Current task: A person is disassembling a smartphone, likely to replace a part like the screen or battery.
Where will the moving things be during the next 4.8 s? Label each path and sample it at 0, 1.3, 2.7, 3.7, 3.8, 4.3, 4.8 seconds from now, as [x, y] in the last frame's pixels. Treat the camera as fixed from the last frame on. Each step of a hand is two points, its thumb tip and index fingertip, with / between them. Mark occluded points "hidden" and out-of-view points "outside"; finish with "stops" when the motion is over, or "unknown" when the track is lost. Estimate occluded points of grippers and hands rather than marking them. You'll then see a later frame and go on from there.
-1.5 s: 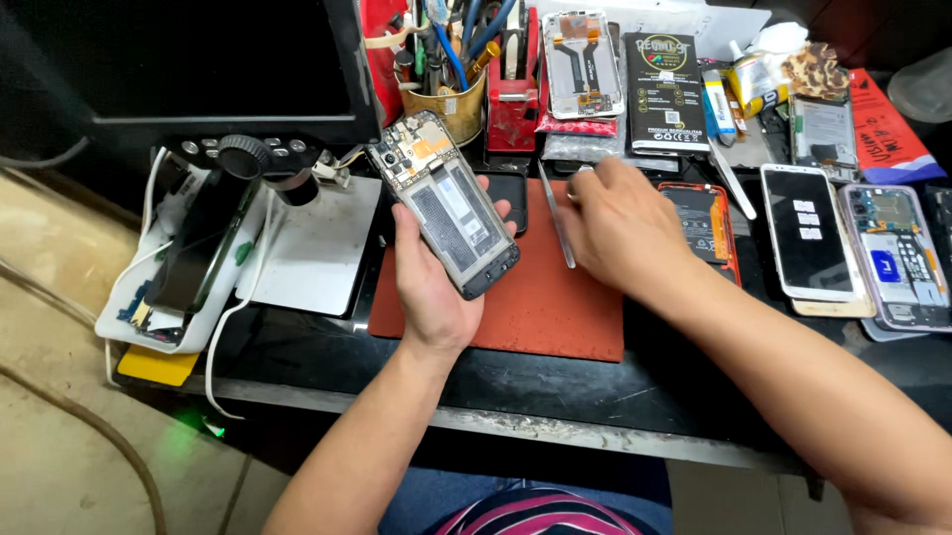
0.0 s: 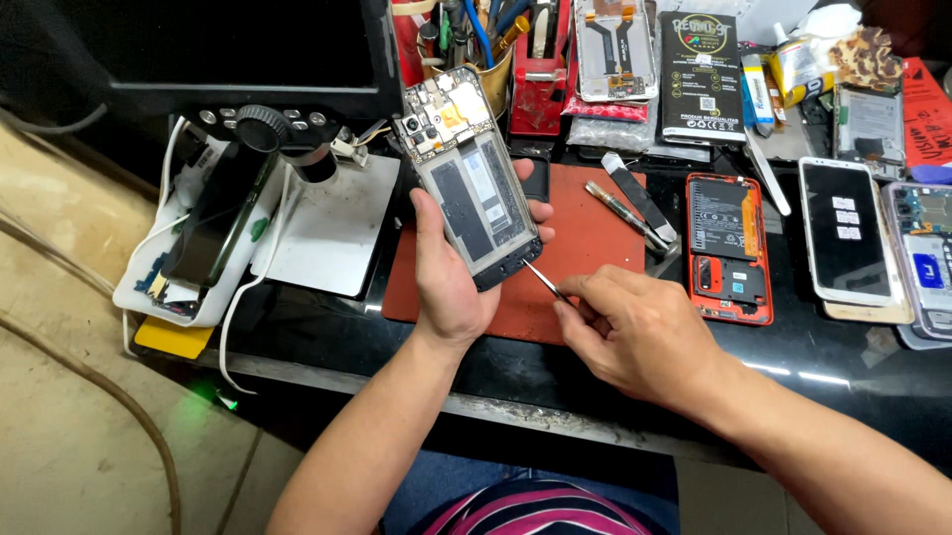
opened smartphone with exposed circuit board: [469, 180] [459, 181] [498, 197] [469, 194] [472, 195] [473, 193] [482, 192]
metal tweezers: [550, 285] [543, 282] [558, 294] [621, 285] [612, 274] [598, 281] hidden
small black plastic speaker cover: [509, 265] [508, 262] [526, 288] [524, 285] [525, 284] [526, 280] [567, 288]
left hand: [417, 193]/[483, 149] [404, 198]/[466, 145] [449, 201]/[525, 171] [420, 224]/[510, 171] [420, 228]/[509, 175] [423, 229]/[524, 180] [430, 219]/[513, 168]
right hand: [561, 305]/[556, 295] [552, 306]/[549, 297] [582, 290]/[557, 264] [580, 289]/[570, 258] [576, 291]/[566, 258] [563, 303]/[555, 251] [609, 275]/[608, 253]

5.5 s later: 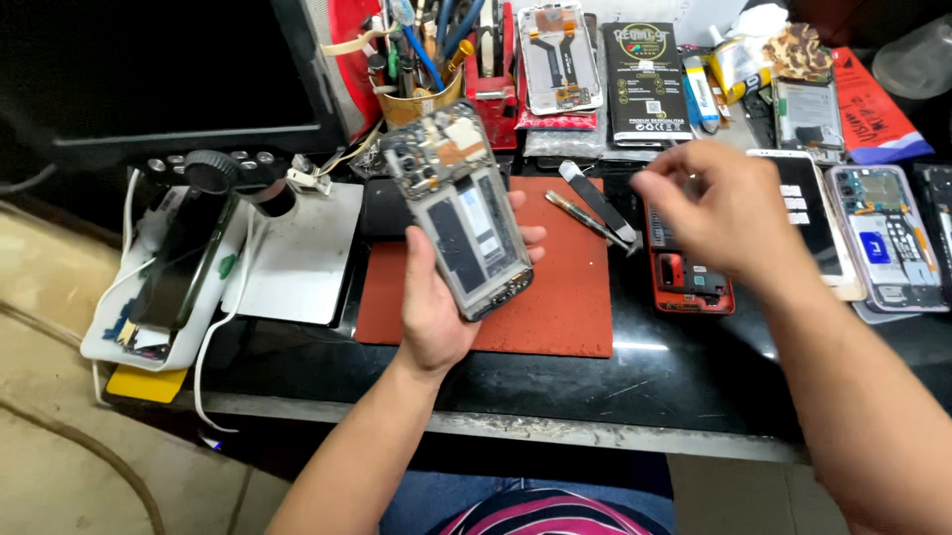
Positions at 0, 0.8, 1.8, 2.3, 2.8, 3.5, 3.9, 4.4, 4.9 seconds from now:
opened smartphone with exposed circuit board: [458, 211] [488, 241] [454, 228] [462, 225] [470, 228] [465, 222] [469, 219] [465, 233] [449, 236]
small black plastic speaker cover: [602, 261] [684, 225] stops
left hand: [414, 231]/[494, 182] [458, 229]/[527, 201] [402, 239]/[503, 206] [426, 233]/[511, 206] [434, 232]/[521, 211] [429, 246]/[473, 194] [429, 243]/[489, 205] [374, 236]/[506, 208] [373, 225]/[486, 201]
right hand: [642, 179]/[650, 184] [526, 239]/[550, 251] [503, 250]/[513, 258] [469, 276]/[469, 191] [504, 236]/[517, 183] [498, 277]/[527, 289] [484, 293]/[508, 318] [512, 286]/[523, 276] [527, 257]/[531, 237]

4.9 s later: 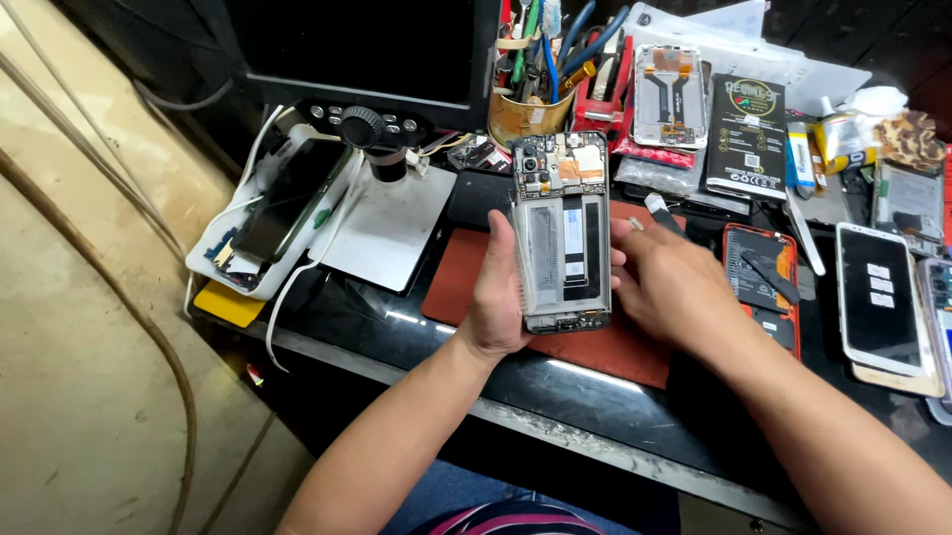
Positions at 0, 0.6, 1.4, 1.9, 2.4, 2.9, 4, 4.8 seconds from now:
opened smartphone with exposed circuit board: [564, 232] [598, 247] [620, 260] [618, 258] [582, 237] [538, 217] [554, 212] [559, 217]
left hand: [497, 206]/[605, 207] [582, 253]/[617, 212] [592, 260]/[638, 223] [591, 261]/[638, 226] [538, 228]/[611, 210] [483, 204]/[573, 188] [521, 245]/[555, 185] [529, 246]/[564, 191]
right hand: [612, 273]/[616, 255] [622, 221]/[639, 208] [640, 238]/[696, 239] [638, 240]/[708, 246] [623, 241]/[627, 238] [617, 321]/[622, 316] [575, 280]/[594, 258] [574, 276]/[613, 277]

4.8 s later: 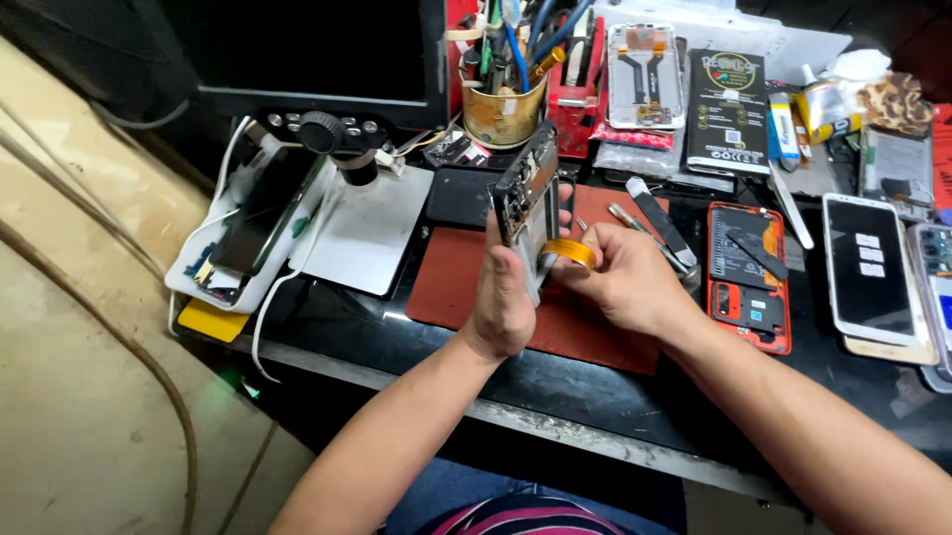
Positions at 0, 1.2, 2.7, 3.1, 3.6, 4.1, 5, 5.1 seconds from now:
opened smartphone with exposed circuit board: [528, 213] [510, 210] [531, 232] [540, 229] [532, 229] [529, 233] stops
black smartphone in dark case: [263, 211] [263, 211] [286, 169] [296, 182] [337, 218] [381, 237] [370, 221] [373, 219]
left hand: [498, 245]/[533, 186] [454, 209]/[532, 179] [311, 182]/[267, 175] [334, 190]/[275, 152] [371, 236]/[299, 184] [414, 269]/[359, 193] [404, 245]/[338, 186] [403, 247]/[336, 183]
right hand: [555, 270]/[594, 267] [572, 279]/[577, 245] [571, 254]/[555, 230] [576, 248]/[558, 227] [565, 249]/[552, 223] stops

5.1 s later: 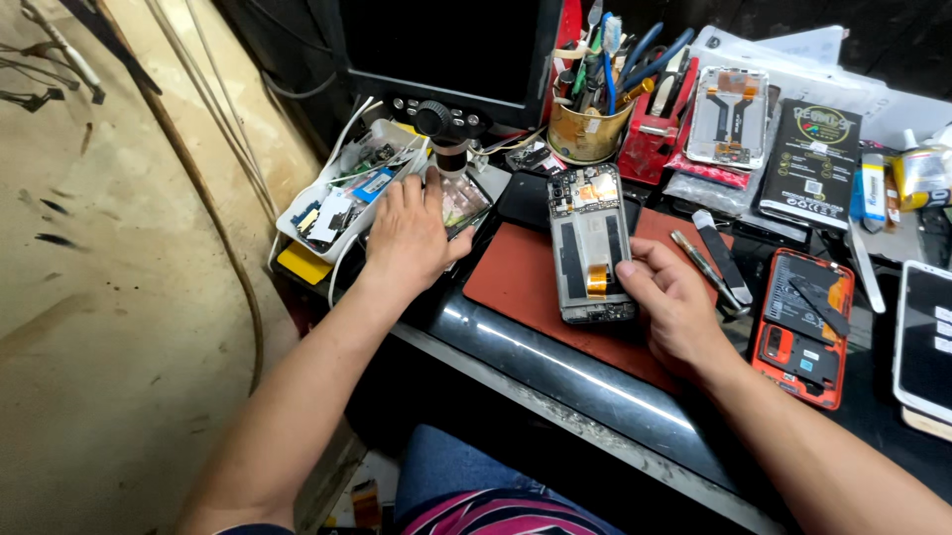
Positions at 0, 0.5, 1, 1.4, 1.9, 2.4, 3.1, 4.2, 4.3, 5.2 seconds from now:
black smartphone in dark case: [454, 207] [446, 198] [445, 196] [448, 195] [449, 194] [448, 195] [447, 197] [423, 212] stops
left hand: [474, 236]/[429, 169] [467, 224]/[418, 163] [468, 220]/[416, 162] [468, 221]/[418, 160] [469, 218]/[419, 162] [468, 215]/[419, 163] [468, 211]/[419, 168] [564, 236]/[571, 207] [569, 232]/[585, 200] [561, 244]/[616, 218]

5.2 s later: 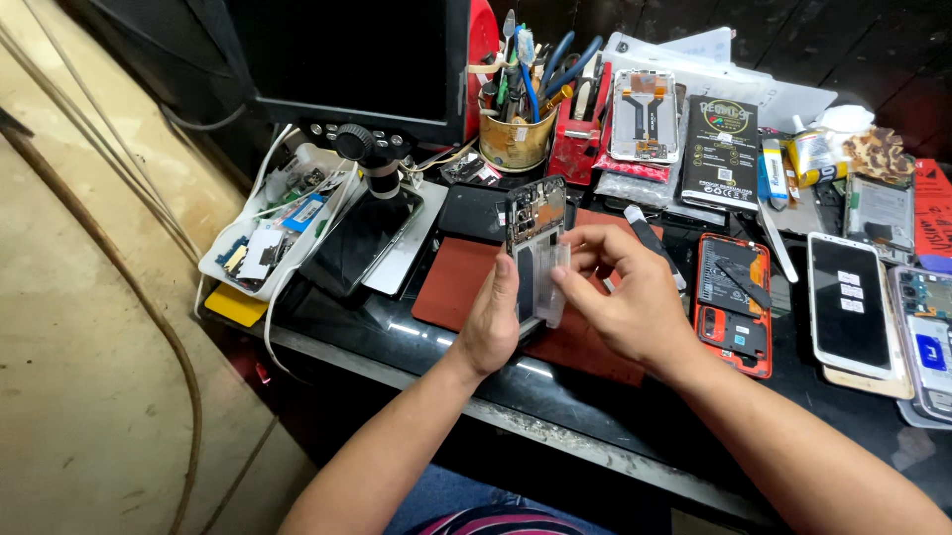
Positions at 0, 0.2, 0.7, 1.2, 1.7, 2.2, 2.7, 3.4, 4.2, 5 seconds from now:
opened smartphone with exposed circuit board: [537, 256] [537, 256] [532, 251] [524, 250] [528, 252] [529, 254] [533, 256] [507, 249] [516, 245] [519, 258]
left hand: [506, 259]/[557, 226] [507, 259]/[554, 218] [502, 257]/[545, 222] [498, 250]/[547, 218] [505, 253]/[559, 225] [494, 246]/[568, 250] [511, 255]/[575, 242] [487, 265]/[527, 219] [475, 259]/[537, 233] [443, 241]/[547, 228]
right hand: [559, 275]/[560, 244] [562, 273]/[555, 236] [562, 277]/[568, 232] [544, 281]/[545, 283] [541, 283]/[544, 290] [530, 299]/[536, 308] [548, 284]/[533, 246] [549, 281]/[547, 252] [507, 311]/[508, 307] [588, 445]/[573, 399]

